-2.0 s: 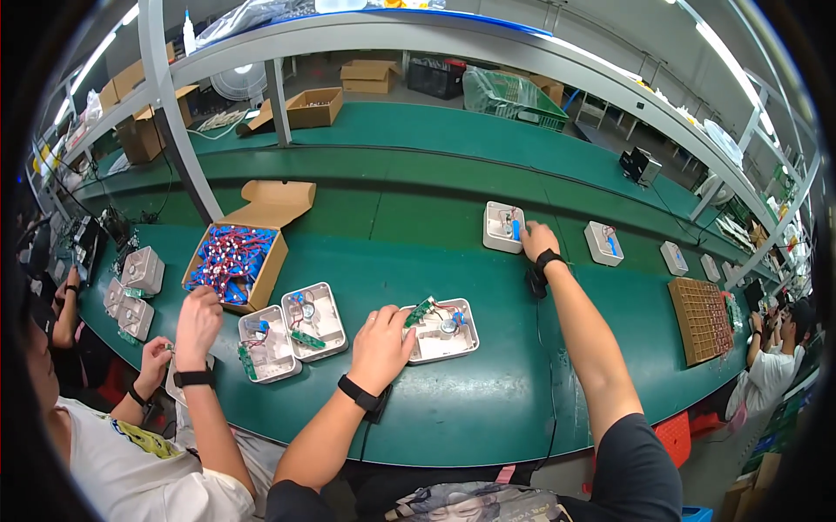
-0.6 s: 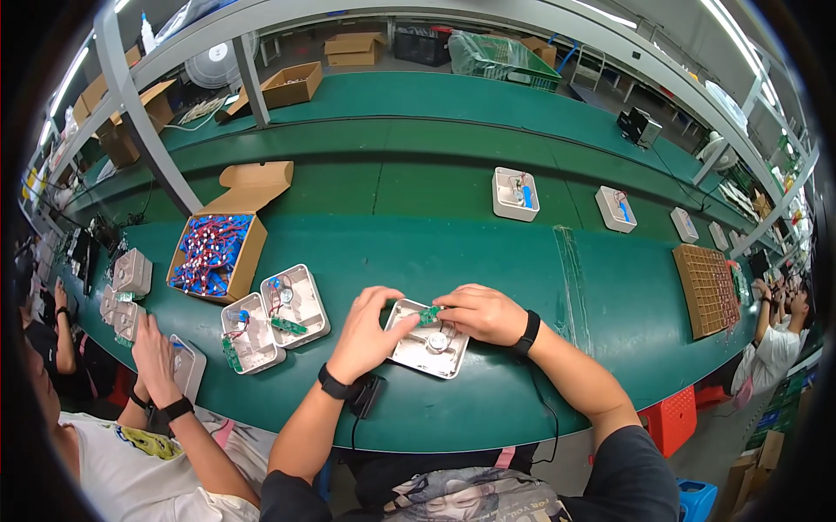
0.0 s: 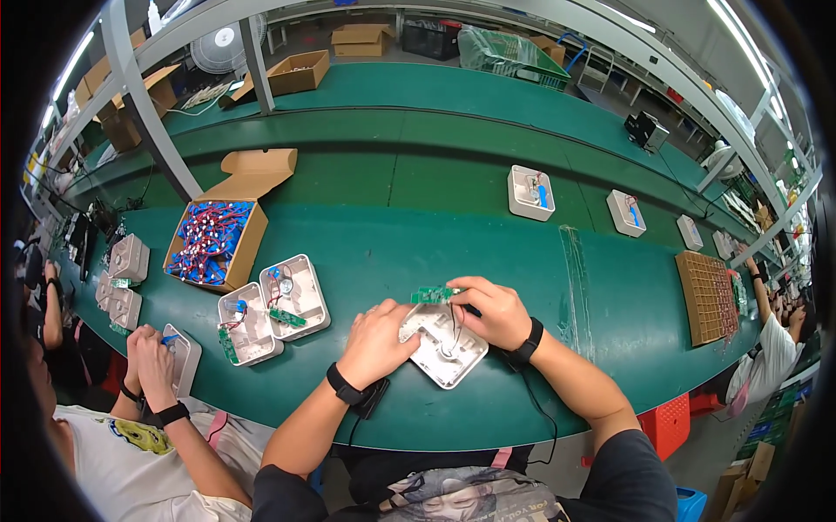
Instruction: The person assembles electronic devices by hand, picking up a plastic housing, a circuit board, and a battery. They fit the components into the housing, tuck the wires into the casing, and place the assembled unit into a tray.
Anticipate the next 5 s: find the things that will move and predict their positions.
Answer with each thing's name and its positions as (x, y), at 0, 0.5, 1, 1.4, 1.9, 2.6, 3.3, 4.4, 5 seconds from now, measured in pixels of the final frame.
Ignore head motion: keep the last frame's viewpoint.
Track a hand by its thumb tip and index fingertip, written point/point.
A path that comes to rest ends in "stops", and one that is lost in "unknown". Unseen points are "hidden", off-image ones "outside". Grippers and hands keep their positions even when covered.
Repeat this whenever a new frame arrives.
white plastic housing: (444, 345) (448, 354) (456, 358) (458, 359) (458, 358) (457, 338) (452, 338) (451, 334) (443, 336)
green circuit board: (432, 295) (433, 328) (432, 333) (435, 333) (435, 334) (426, 321) stops
blue cylindrical battery: hidden (495, 297) (495, 297) (495, 297) (495, 297) (471, 308) (492, 295) (466, 339) (461, 332)
left hand: (418, 337)/(410, 306) (431, 341)/(423, 316) (434, 344)/(429, 331) (433, 345)/(428, 337) (434, 345)/(429, 338) (423, 334)/(413, 331) stops
right hand: (456, 308)/(457, 301) (460, 331)/(456, 323) (462, 335)/(460, 328) (460, 335)/(458, 332) (459, 337)/(456, 332) (467, 333)/(461, 324) (476, 350)/(455, 340) (459, 338)/(450, 326) (457, 326)/(451, 313)

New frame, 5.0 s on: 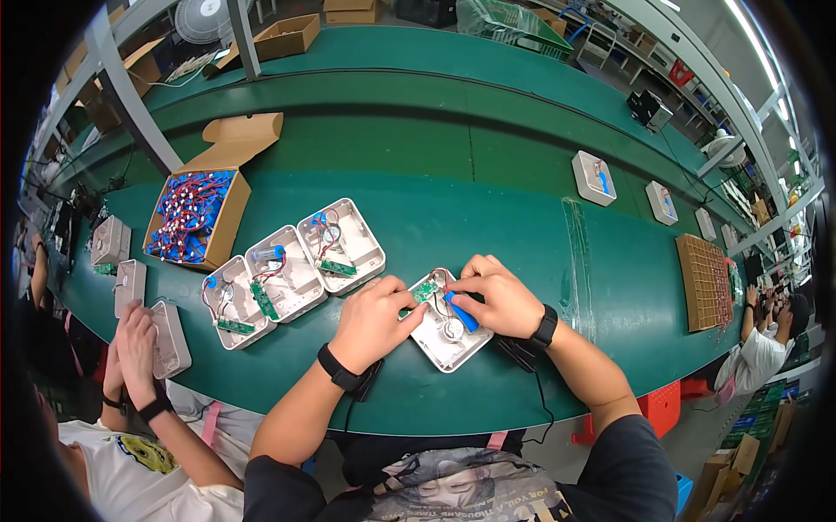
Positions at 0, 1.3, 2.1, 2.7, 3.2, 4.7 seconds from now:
white plastic housing: (445, 321) (492, 172) (517, 159) stops
blue cylindrical battery: (461, 312) (507, 177) (529, 162) stops
white plastic housing: (341, 244) (373, 259) (409, 302) (415, 315) (419, 312) (435, 334)
green circuit board: (337, 268) (348, 272) (390, 282) (402, 291) (412, 271) (413, 301)
blue cylindrical battery: (320, 219) (382, 223) (444, 284) (445, 260) hidden (468, 257)
left hand: (421, 309)/(410, 307) (411, 294)/(395, 289) (402, 282)/(393, 277) (402, 280)/(400, 280) (406, 312)/(382, 268) (414, 313)/(407, 294)
right hand: (455, 302)/(448, 289) (514, 178)/(510, 183) (455, 287)/(444, 269) (450, 280)/(434, 264) (442, 279)/(443, 271) (439, 301)/(436, 298)

